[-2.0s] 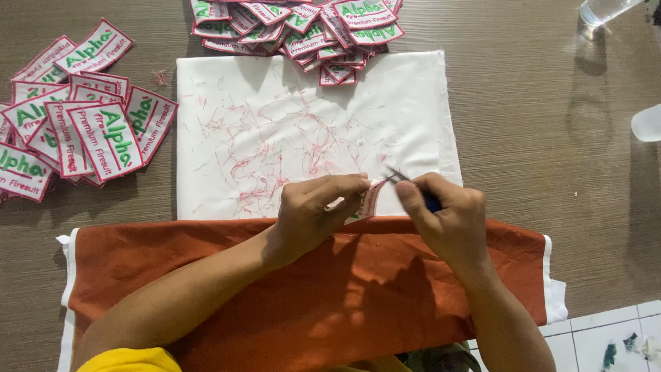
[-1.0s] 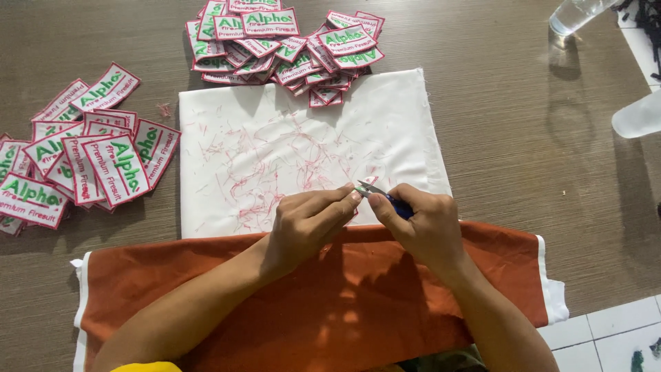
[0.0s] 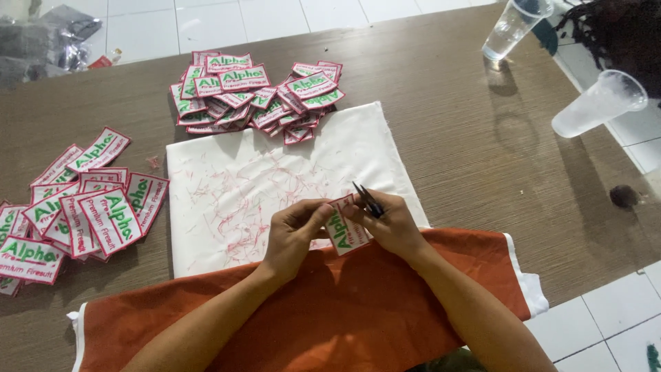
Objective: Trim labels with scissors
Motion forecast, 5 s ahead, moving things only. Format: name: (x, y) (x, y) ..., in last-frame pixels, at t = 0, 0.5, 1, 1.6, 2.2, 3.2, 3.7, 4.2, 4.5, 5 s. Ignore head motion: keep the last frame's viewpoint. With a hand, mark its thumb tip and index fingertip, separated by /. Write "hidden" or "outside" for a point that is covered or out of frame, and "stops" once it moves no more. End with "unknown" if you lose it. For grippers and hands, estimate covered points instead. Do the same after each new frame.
white Alpha label with red border: (346, 224) (328, 203) (331, 202) (332, 196) (332, 192) (345, 210) (348, 213) (346, 212) (349, 217) (352, 221)
dark blue thread snips: (370, 200) (365, 209) (366, 197) (366, 196) (368, 189) (356, 199) (360, 199) (381, 201) (370, 205) (366, 205)
left hand: (331, 207)/(335, 199) (306, 185)/(315, 185) (328, 198)/(328, 197) (328, 201)/(329, 192) (321, 192)/(325, 186) (330, 201)/(337, 196) (335, 203)/(342, 196) (330, 199)/(335, 192) (332, 200)/(338, 194) (334, 202)/(343, 197)
right hand: (339, 210)/(346, 213) (342, 207)/(340, 210) (348, 196)/(345, 205) (345, 197)/(346, 199) (358, 187)/(360, 178) (343, 204)/(360, 187) (346, 202)/(362, 187) (361, 205)/(379, 195) (354, 206)/(373, 198) (351, 206)/(368, 198)

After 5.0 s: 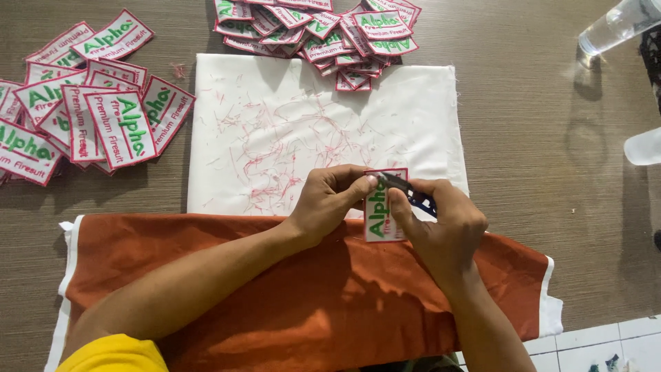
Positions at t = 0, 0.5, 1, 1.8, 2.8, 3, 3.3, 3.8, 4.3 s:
white Alpha label with red border: (386, 205) (389, 207) (394, 203) (383, 195) (373, 165) stops
dark blue thread snips: (411, 192) (435, 188) (453, 175) (437, 177) (423, 201) (415, 201) (409, 201) (436, 199) (399, 194)
left hand: (373, 179)/(381, 174) (377, 182)/(384, 178) (383, 182)/(384, 171) (380, 181)/(378, 164) (375, 183)/(372, 153) (373, 181)/(373, 156) (371, 178)/(372, 156) (377, 181)/(376, 154) (372, 174)/(376, 164)
right hand: (394, 190)/(413, 184) (379, 203)/(415, 164) (434, 170)/(429, 172) (401, 184)/(407, 178) (407, 203)/(425, 194) (402, 203)/(421, 194) (394, 205)/(411, 195) (378, 202)/(418, 183) (405, 180)/(400, 177)

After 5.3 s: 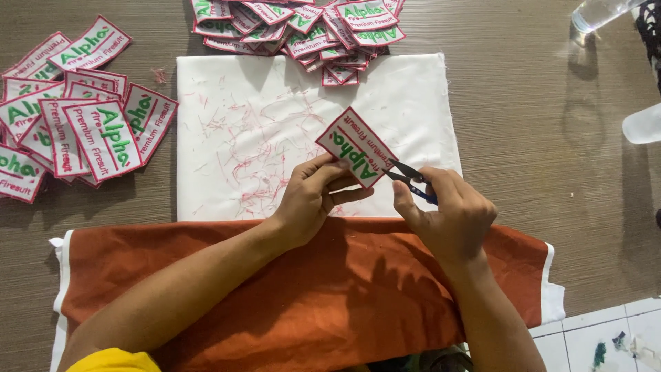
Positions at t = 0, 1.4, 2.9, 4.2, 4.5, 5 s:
white Alpha label with red border: (357, 148) (381, 160) (364, 203) (359, 194) stops
dark blue thread snips: (414, 180) (442, 176) (419, 189) (404, 185) (427, 157) (412, 190)
left hand: (347, 164)/(361, 153) (371, 180)/(377, 165) (370, 187)/(379, 177) (362, 176)/(361, 140) stops
right hand: (395, 179)/(419, 174) (385, 187)/(424, 185) (397, 183)/(395, 189) (390, 186)/(406, 184) (438, 165)/(424, 180) (392, 186)/(412, 187)

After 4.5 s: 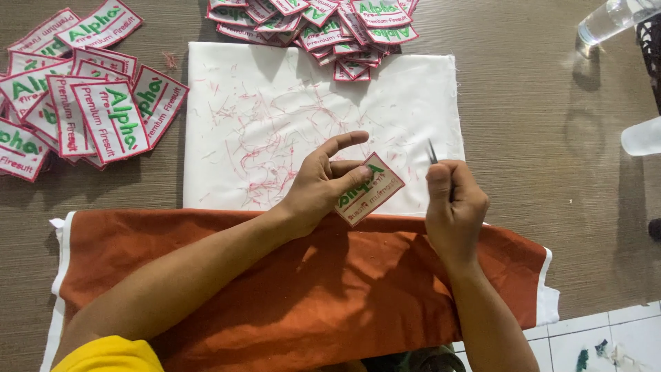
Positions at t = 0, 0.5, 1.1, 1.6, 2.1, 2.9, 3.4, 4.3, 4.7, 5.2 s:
white Alpha label with red border: (367, 190) (367, 191) (368, 195) (367, 195) (377, 210) (379, 195) (386, 166) (378, 206) (381, 191) (380, 194)
dark blue thread snips: (433, 158) (416, 190) (414, 188) (412, 190) (419, 190) (424, 185) (425, 186) (419, 193) (403, 177) (399, 177)
left hand: (369, 173)/(367, 137) (370, 174)/(365, 134) (373, 179)/(373, 137) (372, 178)/(371, 136) (386, 191)/(393, 155) (337, 131)/(345, 120) (390, 174)/(385, 169) (386, 192)/(389, 171) (379, 173)/(378, 163) (381, 175)/(379, 167)
right hand: (443, 166)/(428, 180) (397, 185)/(416, 187) (394, 185)/(415, 183) (397, 186)/(415, 189) (382, 188)/(399, 176) (393, 192)/(399, 201) (392, 192)/(395, 193) (390, 191)/(391, 195) (408, 179)/(391, 190) (407, 178)/(389, 199)

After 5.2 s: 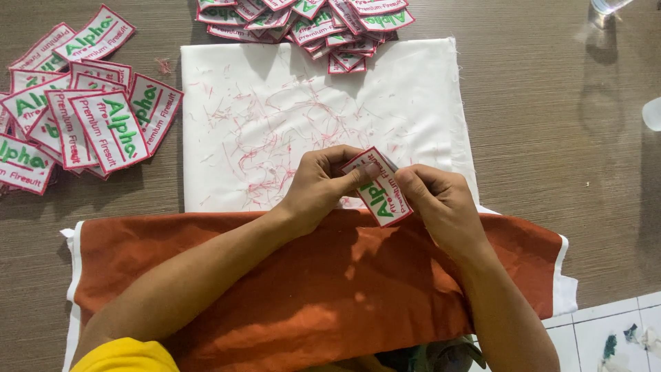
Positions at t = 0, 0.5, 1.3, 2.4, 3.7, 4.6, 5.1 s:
white Alpha label with red border: (378, 187) (387, 174) (390, 164) (407, 149) (360, 169) (365, 165) (384, 153)
dark blue thread snips: (397, 168) (431, 167) (431, 168) (440, 162) (409, 175) (424, 182) (445, 164)
left hand: (377, 168)/(376, 159) (348, 133)/(355, 135) (369, 146)/(370, 140) (389, 177)/(387, 157) (373, 175)/(369, 177) (374, 157)/(375, 166) (355, 149)/(354, 134)
right hand: (405, 169)/(388, 191) (403, 165)/(400, 177) (412, 165)/(402, 172) (411, 168)/(405, 167) (410, 167)/(392, 182) (399, 174)/(394, 187) (418, 157)/(423, 163)

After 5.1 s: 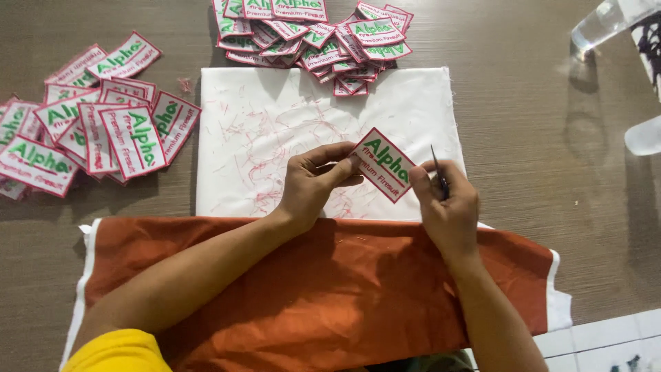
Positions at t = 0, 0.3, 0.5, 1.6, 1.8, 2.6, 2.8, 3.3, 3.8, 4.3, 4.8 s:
white Alpha label with red border: (383, 165) (390, 165) (393, 170) (402, 182) (401, 185) (405, 194) (406, 199) (402, 191) (395, 191) (399, 188) (396, 185)
dark blue thread snips: (440, 176) (415, 178) (395, 206) (414, 189) (417, 193) (416, 196) (419, 195) (443, 186) (420, 204) (418, 194) (413, 192)
left hand: (357, 160)/(356, 147) (364, 164)/(358, 141) (364, 168)/(350, 136) (379, 184)/(367, 145) (379, 184)/(366, 148) (376, 182)/(371, 152) (378, 184)/(373, 152) (383, 184)/(387, 175) (379, 177)/(385, 174) stops
right hand: (415, 169)/(420, 175) (404, 182)/(425, 168) (379, 217)/(406, 191) (393, 187)/(418, 174) (403, 188)/(417, 184) (400, 191)/(415, 184) (401, 188)/(414, 185) (409, 182)/(436, 169) (399, 208)/(425, 192) (401, 193)/(427, 185) (396, 193)/(419, 184)

